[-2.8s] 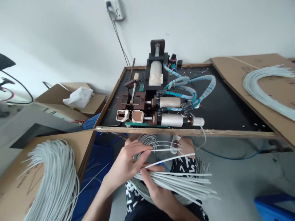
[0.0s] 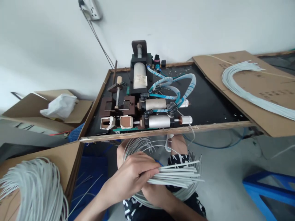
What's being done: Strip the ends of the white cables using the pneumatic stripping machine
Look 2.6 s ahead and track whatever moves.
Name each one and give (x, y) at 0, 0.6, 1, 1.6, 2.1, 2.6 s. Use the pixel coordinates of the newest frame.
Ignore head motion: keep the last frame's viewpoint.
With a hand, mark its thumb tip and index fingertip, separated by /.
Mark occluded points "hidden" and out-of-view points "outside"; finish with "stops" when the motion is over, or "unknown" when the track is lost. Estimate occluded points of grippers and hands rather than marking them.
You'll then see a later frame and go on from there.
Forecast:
coiled bundle of white cables: (164, 177) (148, 176) (146, 178) (145, 179) (156, 182) (159, 182)
left hand: (159, 171)/(163, 176) (121, 144)/(125, 146) (118, 140)/(122, 144) (116, 139)/(120, 143) (144, 166)/(150, 152) (152, 163)/(157, 171)

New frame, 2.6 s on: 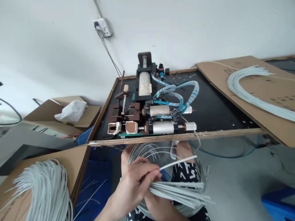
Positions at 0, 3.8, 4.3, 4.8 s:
coiled bundle of white cables: (164, 190) (127, 182) (164, 190) (160, 190)
left hand: (156, 169)/(161, 177) (120, 145)/(123, 144) (166, 197)/(172, 184) (142, 161)/(148, 169)

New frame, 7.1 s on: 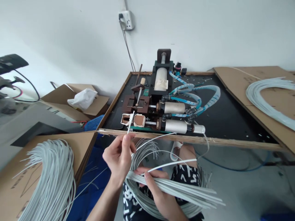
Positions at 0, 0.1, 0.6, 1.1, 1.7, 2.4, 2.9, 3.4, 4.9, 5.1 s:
coiled bundle of white cables: (159, 184) (162, 186) (165, 187) (156, 186) (156, 185) (163, 183) (176, 191) (170, 189) (161, 185) (164, 186)
left hand: (130, 134)/(136, 136) (148, 147)/(154, 146) (156, 159)/(157, 168) (131, 136)/(137, 140) (134, 132)/(139, 132) (133, 140)/(138, 146) (169, 187)/(176, 189) (157, 161)/(161, 163) (132, 137)/(132, 142) (156, 153)/(158, 152)

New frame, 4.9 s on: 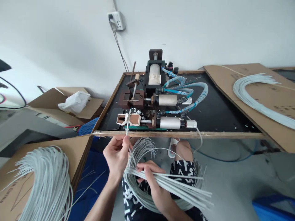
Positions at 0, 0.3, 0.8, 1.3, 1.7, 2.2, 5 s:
coiled bundle of white cables: (159, 180) (162, 181) (165, 183) (164, 179) (154, 178) (152, 181) (154, 176)
left hand: (129, 137)/(129, 142) (152, 150)/(155, 149) (164, 171)/(167, 177) (157, 159)/(160, 163) (125, 139)/(126, 141) (129, 137)/(131, 141) (129, 132)/(132, 135)
right hand: (146, 166)/(136, 166) (142, 172)/(134, 167) (142, 173)/(141, 164) unknown

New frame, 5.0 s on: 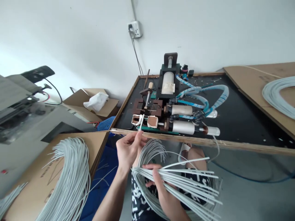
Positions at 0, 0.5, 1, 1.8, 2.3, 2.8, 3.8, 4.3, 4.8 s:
coiled bundle of white cables: (164, 177) (162, 177) (162, 176) (172, 185) (165, 182) (162, 177) (168, 178) (169, 191) (178, 182)
left hand: (142, 132)/(144, 134) (143, 124)/(146, 132) (143, 127)/(146, 132) (167, 167)/(173, 160) (150, 148)/(149, 153) (143, 135)/(143, 139) (150, 146)/(151, 148) (180, 148)/(175, 154) (180, 172)/(182, 183)

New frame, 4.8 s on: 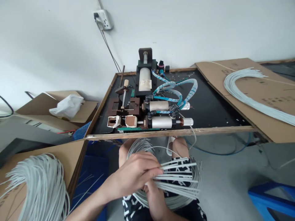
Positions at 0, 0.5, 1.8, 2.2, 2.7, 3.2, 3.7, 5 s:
coiled bundle of white cables: (161, 178) (149, 177) (159, 191) (148, 180) (146, 180) (145, 182) (156, 185) (146, 187)
left hand: (161, 169)/(164, 178) (124, 135)/(129, 137) (155, 178)/(162, 176) (129, 143)/(133, 144) (124, 138)/(127, 142) (117, 140)/(122, 142) (152, 175)/(157, 182) (123, 141)/(125, 144)
right hand: (146, 170)/(138, 169) (148, 166)/(137, 163) unknown

